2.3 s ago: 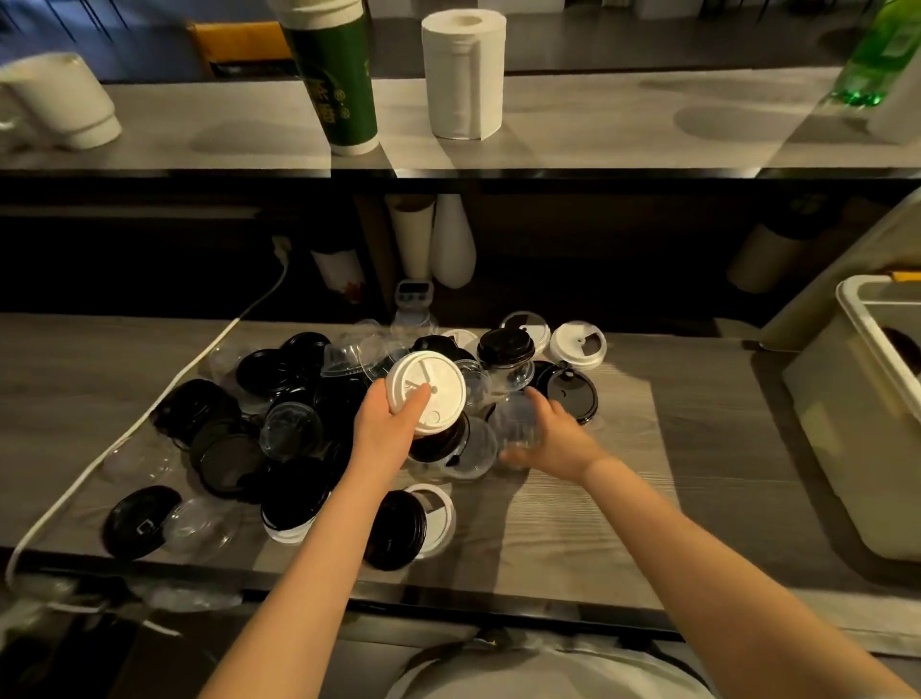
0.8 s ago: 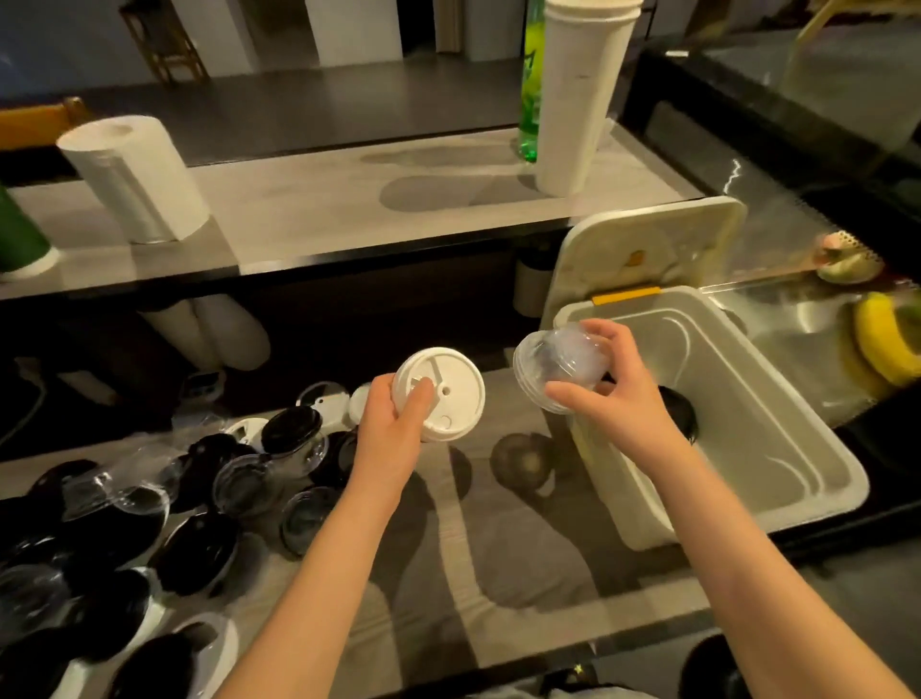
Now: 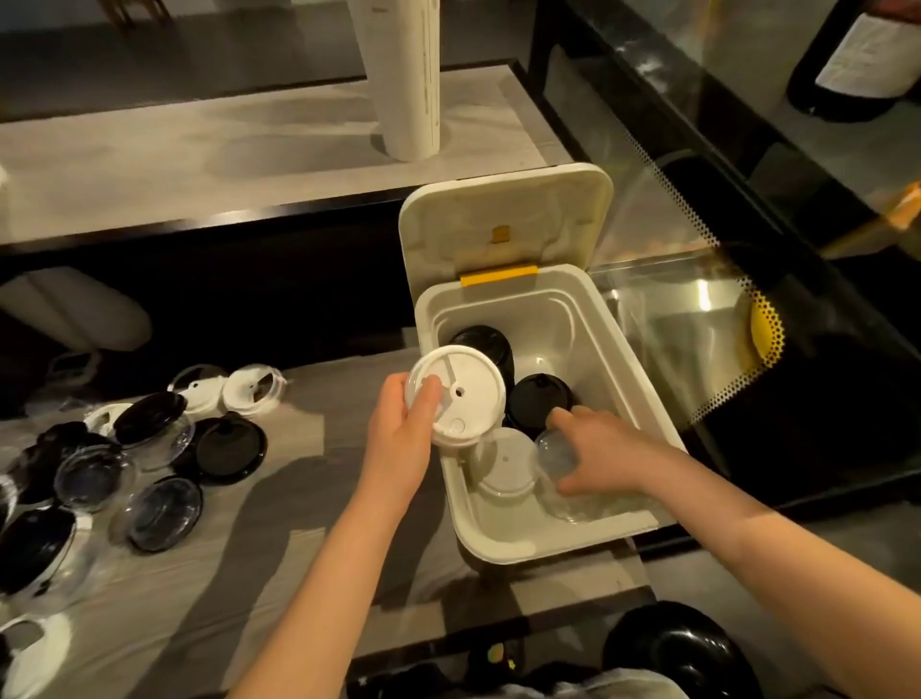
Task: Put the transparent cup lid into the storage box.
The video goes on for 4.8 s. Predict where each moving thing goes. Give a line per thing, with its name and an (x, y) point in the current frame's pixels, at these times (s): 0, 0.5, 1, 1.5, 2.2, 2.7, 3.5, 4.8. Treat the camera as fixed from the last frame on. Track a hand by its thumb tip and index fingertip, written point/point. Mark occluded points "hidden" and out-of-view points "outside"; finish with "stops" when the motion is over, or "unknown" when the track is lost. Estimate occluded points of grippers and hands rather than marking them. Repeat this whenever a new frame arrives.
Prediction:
white cup lid stack: (458, 393) (454, 399) (454, 388) (503, 404) (499, 453) stops
transparent cup lid: (568, 468) (562, 489) stops
black cup lid with tab: (229, 448) (229, 448) (229, 448) (229, 448) (229, 448) (229, 448) (229, 448) (216, 426)
left hand: (432, 375)/(434, 375) (431, 377)/(430, 373) (426, 361)/(431, 362) (461, 405)/(439, 358) (461, 421)/(442, 363) (461, 424)/(441, 364) (163, 483)/(139, 449) (140, 416)/(134, 410)
right hand: (553, 484)/(547, 434) (568, 501)/(549, 456) (517, 402)/(518, 382) (505, 394)/(505, 372) (516, 471)/(486, 421) (520, 474)/(501, 431) (240, 442)/(252, 396) (204, 420)/(215, 402)

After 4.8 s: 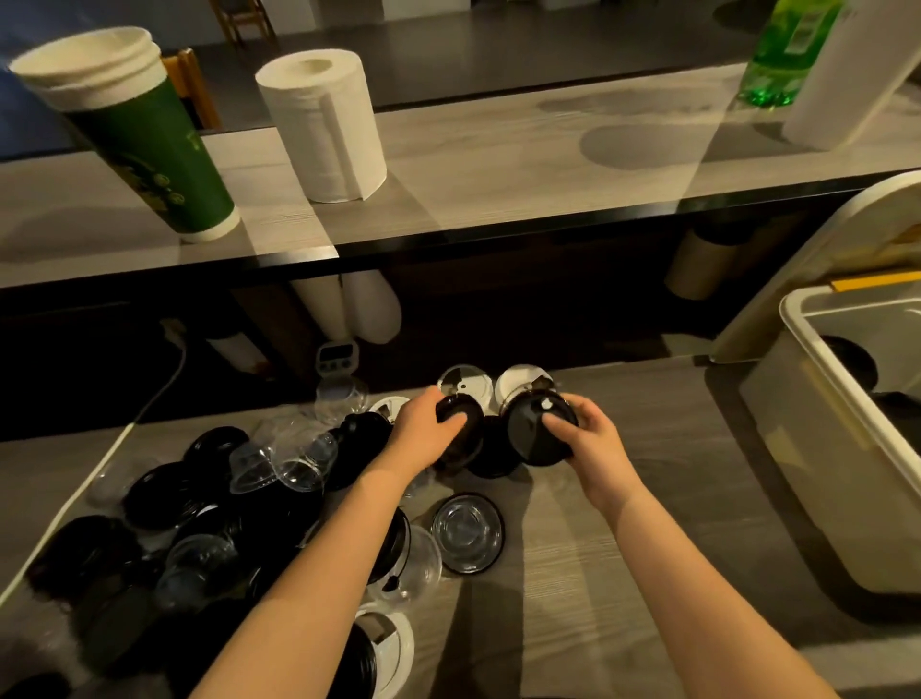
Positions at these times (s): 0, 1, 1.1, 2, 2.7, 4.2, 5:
transparent cup lid: (466, 530) (466, 530) (462, 534) (667, 399) outside outside outside
black cup lid with tab: (541, 428) (373, 448) (375, 453) (554, 412) (896, 398) outside (906, 423)
black cup lid: (459, 425) (363, 446) (364, 450) (547, 411) (900, 401) outside (920, 429)
left hand: (463, 412)/(447, 405) (363, 448)/(359, 440) (367, 451)/(362, 440) (540, 408)/(538, 381) (881, 393)/(861, 354) (914, 403)/(854, 338) (905, 414)/(846, 339)
right hand: (542, 421)/(545, 403) (456, 551)/(459, 465) (458, 583)/(455, 491) (653, 431)/(681, 353) outside outside outside/(901, 378)

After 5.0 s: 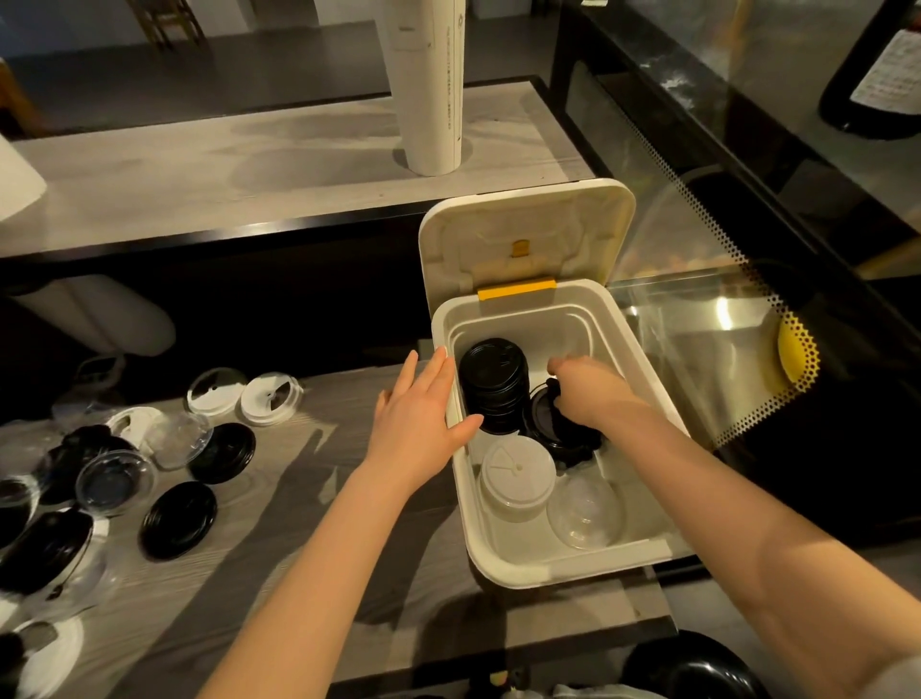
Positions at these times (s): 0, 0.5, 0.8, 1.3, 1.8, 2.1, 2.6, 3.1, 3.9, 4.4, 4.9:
white cup lid: (271, 398) (271, 398) (271, 398) (271, 398) (271, 398) (276, 415) (288, 417) (221, 355) (117, 429) (53, 468) (86, 486)
white cup lid: (217, 393) (217, 393) (217, 393) (217, 393) (217, 393) (225, 402) (220, 402) (189, 371) (103, 436) (40, 467) (74, 487)
black cup lid: (178, 520) (178, 520) (178, 520) (178, 520) (178, 520) (178, 520) (178, 520) (178, 520) (178, 520) (175, 532) (199, 507)
left hand: (480, 409)/(450, 344) (446, 400)/(420, 347) (305, 447)/(286, 397) (175, 474)/(169, 430) (197, 409)/(194, 383) (212, 407)/(207, 398) (213, 408)/(202, 393) (162, 369)/(157, 339) (61, 426)/(65, 401) (3, 472)/outside (39, 486)/(31, 466)
right hand: (572, 391)/(556, 375) (480, 377)/(473, 346) (329, 415)/(326, 374) (246, 470)/(258, 426) (251, 442)/(275, 397) (254, 426)/(284, 411) (264, 430)/(308, 385) (202, 344)/(215, 324) (98, 405)/(99, 396) (159, 555)/(229, 497) (230, 521)/(231, 492)

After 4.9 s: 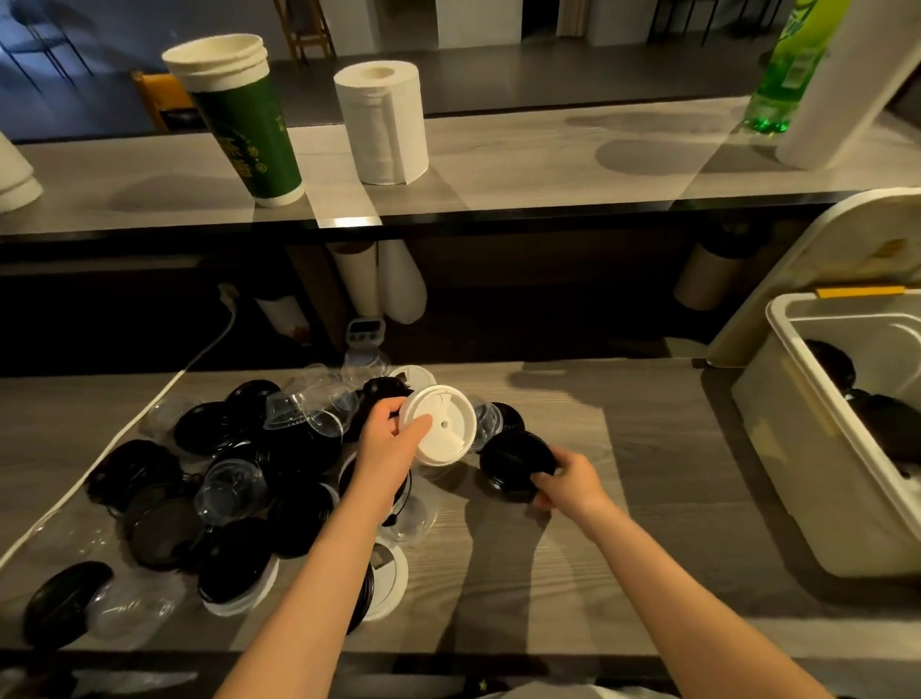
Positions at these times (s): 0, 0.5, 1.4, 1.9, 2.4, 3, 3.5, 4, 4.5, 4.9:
white cup lid: (437, 425) (593, 377) (590, 385) (658, 330) (791, 335) (865, 345) (904, 436) (874, 471) (873, 479) (889, 477)
white cup lid: (436, 424) (594, 378) (593, 385) (659, 332) (790, 338) (858, 348) (895, 441) (865, 476) (862, 484) hidden
black cup lid: (517, 463) (679, 367) (680, 434) (775, 321) (856, 351) (833, 367) stops
left hand: (426, 417)/(415, 399) (582, 366)/(569, 350) (582, 377)/(569, 364) (649, 322)/(626, 305) (782, 328)/(754, 308) (851, 331)/(823, 315) (876, 410)/(829, 355) (870, 415)/(828, 357) (873, 415)/(832, 354) (866, 416)/(820, 355)
right hand: (539, 481)/(529, 455) (708, 374)/(690, 369) (665, 470)/(663, 419) (769, 321)/(789, 292) (864, 347)/(863, 326) outside/(912, 289) (914, 421)/(881, 399) (885, 486)/(818, 422) (896, 507)/(857, 453) (875, 454)/(842, 397)

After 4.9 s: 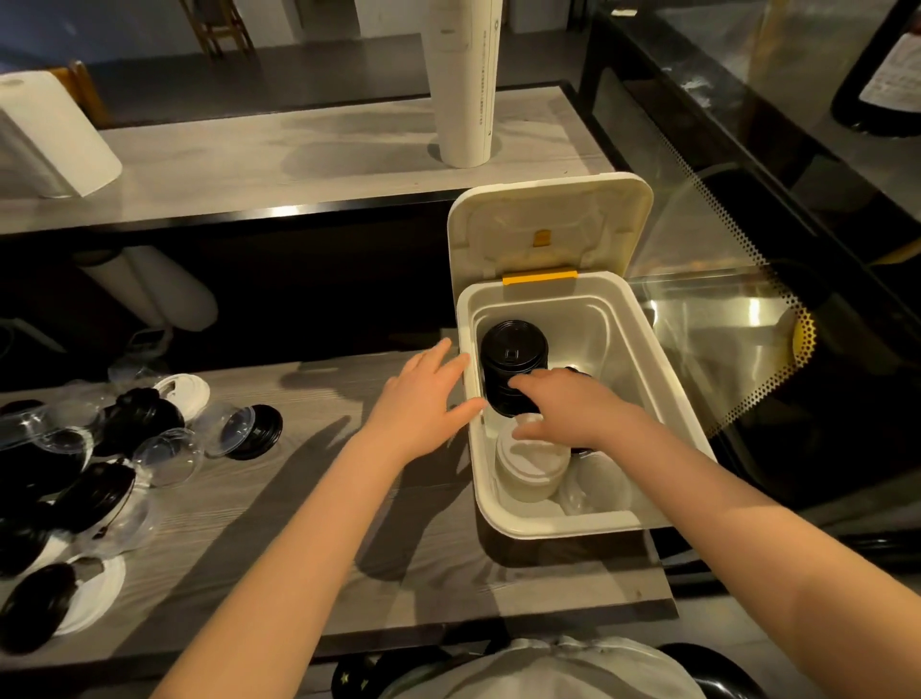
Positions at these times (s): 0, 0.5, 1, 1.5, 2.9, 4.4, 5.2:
transparent cup lid stack: (47, 423) (47, 423) (47, 423) (47, 423) outside outside (290, 332)
black cup lid with tab: hidden hidden (125, 414) (125, 414) hidden (35, 433) (399, 332)
left hand: (482, 397)/(465, 342) (310, 405)/(291, 360) (130, 449)/(118, 415) (83, 454)/(88, 420) outside outside (279, 307)/(290, 294)
right hand: (509, 430)/(505, 378) (368, 379)/(367, 332) (195, 438)/(214, 411) (195, 437)/(208, 398) outside/(21, 369) (12, 478)/(16, 400) (373, 361)/(404, 297)

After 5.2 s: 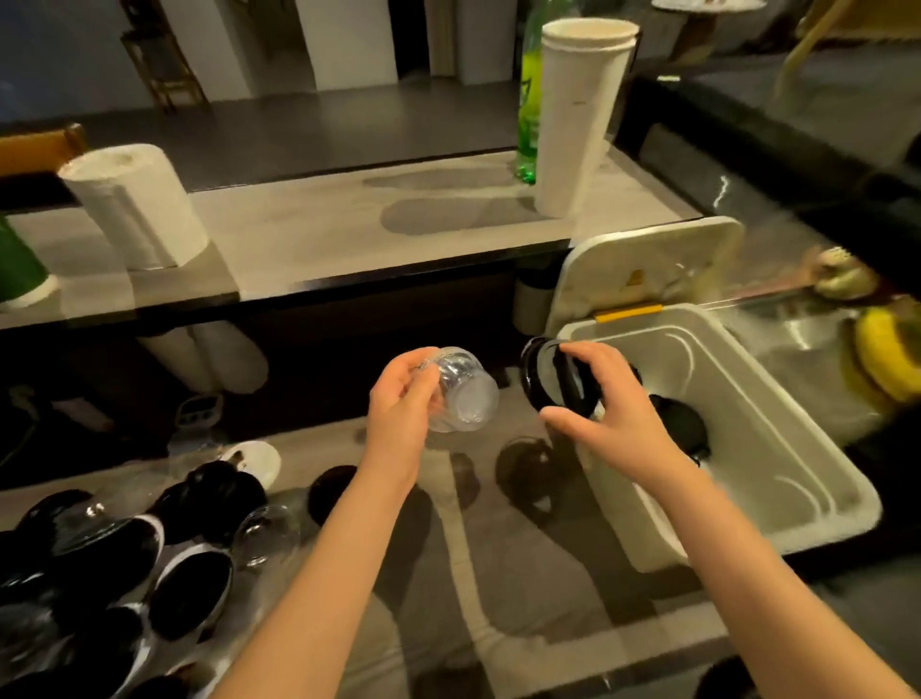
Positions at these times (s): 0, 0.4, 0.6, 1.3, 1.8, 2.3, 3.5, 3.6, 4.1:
transparent cup lid stack: (458, 389) (582, 360) (614, 366) (649, 377) (745, 418) (743, 503) (748, 515) hidden hidden
black cup lid with tab: (560, 379) (699, 354) (689, 396) (678, 423) stops
left hand: (432, 364)/(440, 350) (539, 343)/(549, 331) (566, 351)/(576, 338) (592, 362)/(592, 355) (652, 408)/(627, 375) (652, 439)/(623, 410) (550, 425)/(521, 388) (505, 441)/(474, 405) (246, 553)/(216, 522)
right hand: (538, 410)/(555, 345) (688, 378)/(696, 328) (691, 421)/(677, 375) (667, 390)/(659, 336) (712, 443)/(684, 381) (746, 510)/(704, 472) (602, 403)/(595, 367) (552, 410)/(544, 371) (339, 501)/(335, 472)

